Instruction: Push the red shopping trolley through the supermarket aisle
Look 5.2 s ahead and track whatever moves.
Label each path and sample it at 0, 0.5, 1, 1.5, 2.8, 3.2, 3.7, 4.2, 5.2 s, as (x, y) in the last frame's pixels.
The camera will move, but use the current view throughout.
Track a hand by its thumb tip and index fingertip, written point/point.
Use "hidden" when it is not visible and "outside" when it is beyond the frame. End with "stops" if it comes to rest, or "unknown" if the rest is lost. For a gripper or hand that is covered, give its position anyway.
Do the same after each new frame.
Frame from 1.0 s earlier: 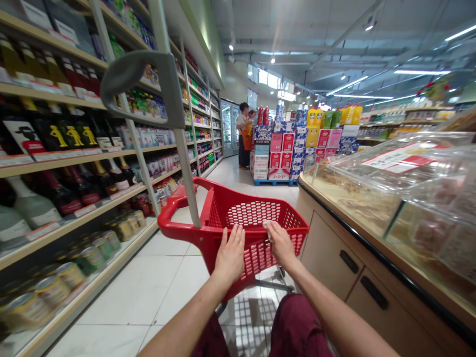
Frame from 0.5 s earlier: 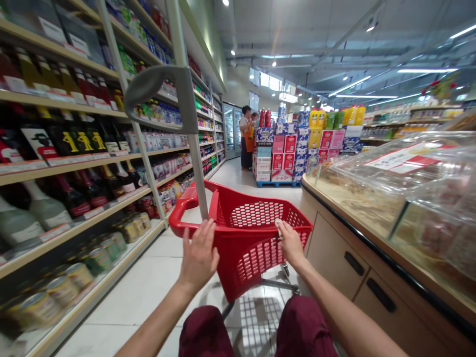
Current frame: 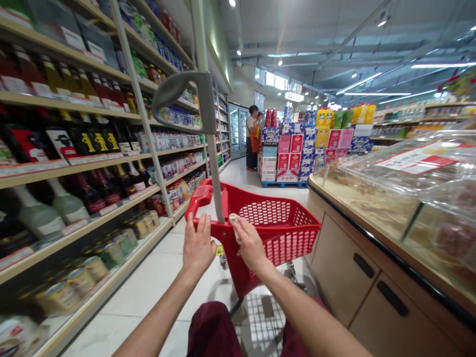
red shopping trolley: (253, 234) (258, 229) (262, 228) (262, 226) (266, 227) (266, 230) (270, 229) (255, 224) (242, 227)
crumpled white wipe: (234, 220) (245, 170) (230, 189) (249, 259) (269, 213) (291, 219) (309, 216) (281, 211) (238, 201)
left hand: (212, 239)/(210, 216) (228, 240)/(228, 216) (229, 241)/(231, 216) (227, 240)/(232, 216) (256, 231)/(249, 209) (263, 230)/(255, 209) (271, 229)/(262, 209) (282, 221)/(281, 202) (234, 207)/(236, 196)
right hand: (244, 236)/(233, 220) (252, 193)/(241, 174) (246, 202)/(231, 196) (253, 259)/(244, 256) (276, 223)/(262, 217) (298, 225)/(288, 219) (309, 224)/(302, 214) (283, 202)/(277, 196) (268, 213)/(263, 211)

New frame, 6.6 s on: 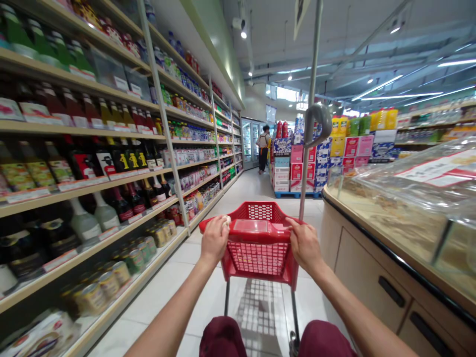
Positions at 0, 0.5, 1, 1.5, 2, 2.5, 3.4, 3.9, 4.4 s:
red shopping trolley: (257, 241) (257, 242) (251, 241) (252, 239) (256, 239) (258, 240) (263, 239) (274, 228) (284, 218)
crumpled white wipe: (225, 221) (250, 216) (286, 224) (272, 221) (239, 217) (223, 219) (234, 217) (258, 210) (280, 203)
left hand: (234, 225)/(237, 218) (254, 226)/(256, 216) (284, 237)/(289, 225) (267, 235)/(272, 224) (241, 229)/(243, 217) (234, 226)/(235, 215) (245, 224)/(245, 214) unknown
right hand: (292, 232)/(285, 220) (288, 232)/(282, 218) (303, 223)/(303, 206) (289, 226)/(287, 211) (283, 234)/(278, 227) (288, 235)/(283, 229) (290, 233)/(284, 227) unknown

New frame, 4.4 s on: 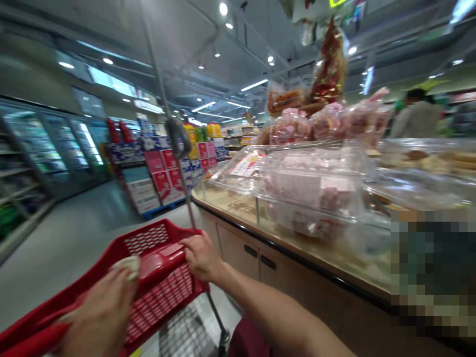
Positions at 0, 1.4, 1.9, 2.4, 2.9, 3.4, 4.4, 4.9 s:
red shopping trolley: (145, 283) (140, 279) (128, 288) (128, 296) (135, 292) (131, 290) (113, 316) (117, 318)
crumpled white wipe: (128, 266) (132, 275) (181, 244) (185, 244) (180, 242) (147, 265) (187, 254) (186, 255)
left hand: (206, 251)/(204, 238) (133, 295)/(118, 263) (109, 313)/(85, 289) (121, 308)/(88, 293) (106, 320)/(76, 320) (105, 326)/(93, 320) (153, 308)/(142, 305) (140, 323)/(140, 314)
right hand: (186, 252)/(177, 246) (137, 279)/(137, 257) (191, 243)/(183, 242) (186, 247)/(176, 245) (182, 250)/(171, 248) (161, 263)/(146, 265) (195, 255)/(182, 261) (196, 255)/(187, 258)

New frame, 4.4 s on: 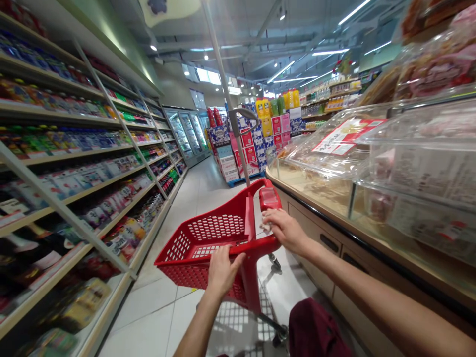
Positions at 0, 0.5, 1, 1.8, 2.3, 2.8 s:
crumpled white wipe: (266, 223) (263, 223) (266, 219) (275, 214) (275, 211) (276, 207)
left hand: (240, 252)/(233, 246) (232, 256)/(232, 250) (232, 260)/(232, 252) (242, 264)/(234, 248) stops
right hand: (272, 227)/(261, 228) (272, 226)/(264, 226) (274, 224)/(266, 222) (280, 223)/(273, 220) (283, 216)/(276, 215) (282, 209)/(279, 209)

